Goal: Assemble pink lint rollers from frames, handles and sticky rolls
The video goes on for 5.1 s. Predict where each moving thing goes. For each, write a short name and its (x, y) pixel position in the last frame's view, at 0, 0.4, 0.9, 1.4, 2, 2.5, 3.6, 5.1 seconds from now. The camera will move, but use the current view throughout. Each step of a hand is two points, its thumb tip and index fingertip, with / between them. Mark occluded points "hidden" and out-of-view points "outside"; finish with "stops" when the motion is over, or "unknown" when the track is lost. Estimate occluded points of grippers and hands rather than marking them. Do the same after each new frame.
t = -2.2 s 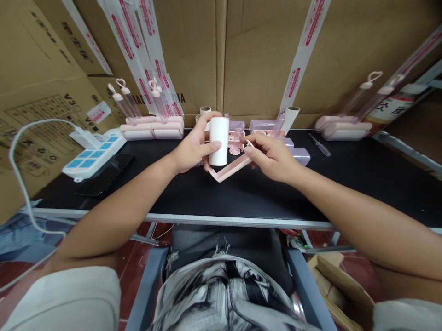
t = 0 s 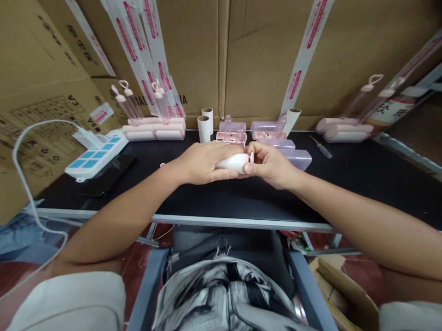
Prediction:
white sticky roll: (232, 164) (226, 157) (225, 154) (228, 158) (281, 104) (265, 124) (258, 136) (256, 142)
pink roller frame: (251, 159) (242, 156) (241, 152) (244, 158) (265, 113) (252, 132) (243, 143) (236, 142)
clear purple handle with heart loop: (164, 165) hidden hidden hidden (197, 165) (229, 148) (219, 152) (217, 162)
left hand: (241, 177)/(246, 154) (234, 166)/(236, 147) (235, 161)/(234, 143) (230, 170)/(232, 139) (193, 171)/(192, 167) (234, 157)/(238, 148) (232, 157)/(233, 161) (226, 136)/(230, 164)
right hand: (241, 170)/(252, 160) (236, 168)/(249, 152) (235, 167)/(241, 146) (233, 174)/(231, 141) (275, 127)/(278, 120) (259, 144)/(250, 136) (245, 160)/(250, 140) (243, 172)/(246, 135)

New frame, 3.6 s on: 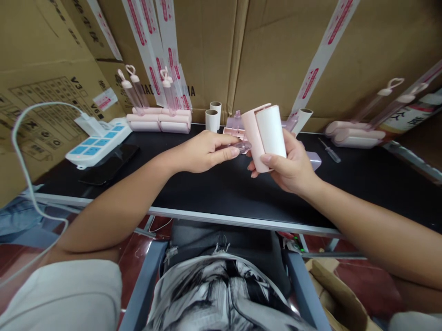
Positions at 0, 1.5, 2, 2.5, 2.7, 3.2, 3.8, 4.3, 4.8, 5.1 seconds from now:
white sticky roll: (272, 133) (270, 139) (268, 133) (256, 132) (258, 138) (258, 141) (254, 143) (256, 148) (259, 154) (259, 154)
pink roller frame: (255, 140) (245, 139) (247, 139) (239, 136) (241, 141) (241, 143) (241, 146) (241, 150) (244, 156) (244, 156)
clear purple handle with heart loop: (236, 146) (225, 158) (237, 144) (228, 138) (229, 141) (229, 141) (229, 144) (230, 150) (231, 154) (231, 155)
translucent purple roller cover: (313, 160) (313, 160) (313, 160) (313, 160) (295, 159) (294, 142) (279, 142) (268, 147) (262, 154) (261, 154)
left hand: (243, 153)/(241, 157) (239, 131)/(238, 161) (240, 150)/(237, 137) (235, 143)/(228, 143) (236, 146)/(228, 145) (235, 148)/(230, 146) (235, 150)/(230, 148) (235, 154)/(231, 151) (237, 159)/(232, 157) (238, 160)/(233, 158)
right hand: (257, 157)/(262, 137) (254, 170)/(258, 132) (253, 153)/(256, 132) (277, 137)/(273, 127) (289, 158)/(289, 146) (281, 138)/(283, 137) (275, 128)/(275, 129) (269, 137)/(267, 131) (258, 144)/(256, 137) (260, 140)/(256, 141)

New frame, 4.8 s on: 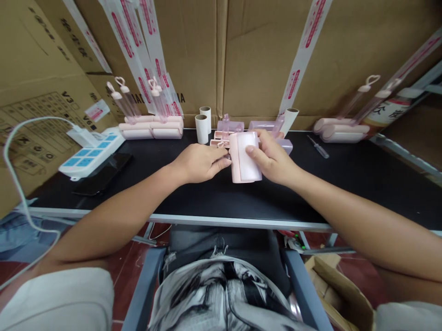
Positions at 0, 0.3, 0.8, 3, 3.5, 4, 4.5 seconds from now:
pink roller frame: (235, 158) (235, 158) (235, 157) (358, 137) stops
clear purple handle with heart loop: (222, 157) (222, 158) (219, 158) (386, 114) stops
translucent purple roller cover: (249, 156) (249, 156) (250, 156) (358, 145) stops
small clear screwdriver: (318, 148) (318, 148) (318, 148) (318, 148) (303, 139) (293, 143) (293, 143)
left hand: (227, 162)/(223, 160) (228, 162)/(224, 161) (223, 164)/(230, 156) (216, 140)/(212, 142) (217, 142)/(213, 145) (219, 144)/(213, 147) (184, 117)/(185, 117)
right hand: (244, 147)/(244, 140) (245, 143)/(244, 143) (247, 144)/(244, 139) (388, 123)/(422, 108) (304, 147)/(304, 148) (299, 134)/(297, 137) (279, 111)/(275, 114)

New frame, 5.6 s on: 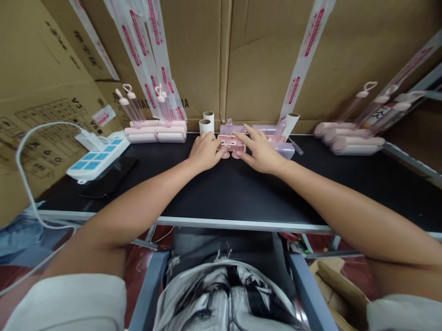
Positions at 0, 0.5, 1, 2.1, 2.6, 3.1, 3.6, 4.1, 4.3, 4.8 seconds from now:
clear purple handle tube: (233, 147) (233, 146) (263, 138) (255, 149) (246, 168) (245, 170) (240, 175) (246, 174) stops
pink heart-loop handle cap: (222, 148) (225, 147) (230, 145) (227, 154) (230, 165) (231, 168) (225, 176) (223, 170) stops
left hand: (226, 149)/(220, 147) (225, 148)/(223, 149) (235, 155)/(222, 149) (239, 159)/(233, 158) (233, 173)/(225, 174) (235, 174)/(227, 174) (226, 184)/(214, 178) (218, 156)/(212, 153) (212, 152)/(217, 147) (209, 158)/(214, 159)
right hand: (238, 153)/(232, 134) (242, 151)/(235, 132) (264, 138)/(273, 125) (253, 152)/(263, 145) (243, 174)/(238, 168) (242, 175)/(238, 171) (233, 180)/(231, 176) (233, 168)/(232, 156) (233, 168)/(233, 158) (233, 171)/(235, 164)

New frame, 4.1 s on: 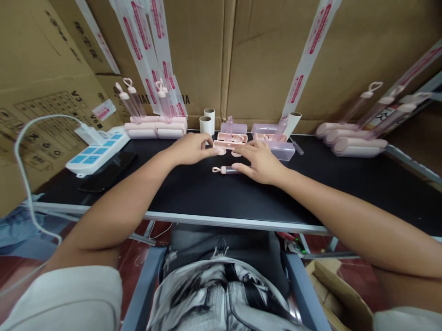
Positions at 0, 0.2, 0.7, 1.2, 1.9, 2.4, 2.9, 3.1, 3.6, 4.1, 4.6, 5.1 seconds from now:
white sticky roll: (206, 126) (206, 126) (206, 126) (204, 132) (218, 130) (223, 131) (232, 138) (232, 138) (233, 138) (235, 144) (249, 133) (261, 131)
round pink end cap: (236, 154) (236, 154) (237, 159) (236, 162) (236, 159) (247, 150) (246, 150) (246, 151) (246, 153) (248, 157) (269, 136) (285, 132)
round pink end cap: (221, 152) (221, 151) (217, 158) (216, 158) (216, 158) (216, 158) (216, 158) (216, 158) (216, 158) (216, 158) (216, 158) (210, 155)
left hand: (217, 154)/(211, 150) (211, 150)/(216, 145) (208, 156)/(213, 157) (204, 133)/(204, 126) (213, 124)/(204, 126) (214, 118)/(207, 128) (225, 123)/(217, 134) (225, 123)/(217, 134) (226, 124)/(217, 135) (231, 130)/(221, 140) (215, 160)/(216, 160) (210, 161)/(207, 162)
right hand: (231, 166)/(231, 155) (232, 166)/(232, 156) (232, 169)/(234, 162) (233, 166)/(233, 162) (231, 178)/(230, 164) (248, 147)/(246, 140) (249, 155)/(247, 147) (249, 155)/(246, 147) (248, 158)/(247, 147) (246, 165)/(240, 144) (268, 137)/(261, 126) (276, 129)/(278, 126)

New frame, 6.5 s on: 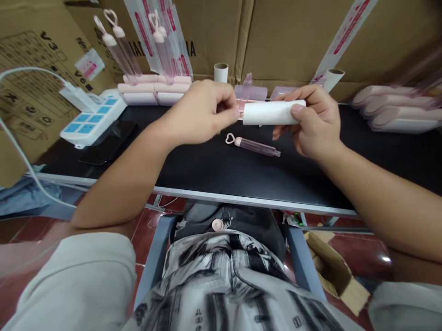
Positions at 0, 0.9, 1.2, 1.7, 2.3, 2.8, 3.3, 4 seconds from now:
white sticky roll: (274, 113) (284, 105) (276, 108) (266, 112) (255, 98) (239, 92) (232, 92) (242, 109)
round pink end cap: hidden hidden hidden hidden (280, 104) (265, 93) (255, 100) (261, 125)
round pink end cap: (218, 224) (222, 119) (232, 108) (236, 109) hidden hidden hidden hidden
pink roller frame: (245, 115) (245, 115) (245, 115) (245, 115) (245, 115) (243, 119) (255, 115) (249, 85)
left hand: (238, 124)/(231, 128) (231, 123)/(218, 126) (239, 85)/(237, 102) (256, 72)/(242, 109) (243, 76)/(222, 92) (230, 61)/(218, 86) (222, 60)/(209, 83) (244, 75)/(217, 92)
right hand: (288, 109)/(289, 104) (307, 93)/(300, 94) (298, 103)/(294, 99) (285, 116)/(282, 108) (281, 110)/(266, 92) (265, 129)/(257, 125) (265, 130)/(261, 134) (264, 131)/(260, 132)

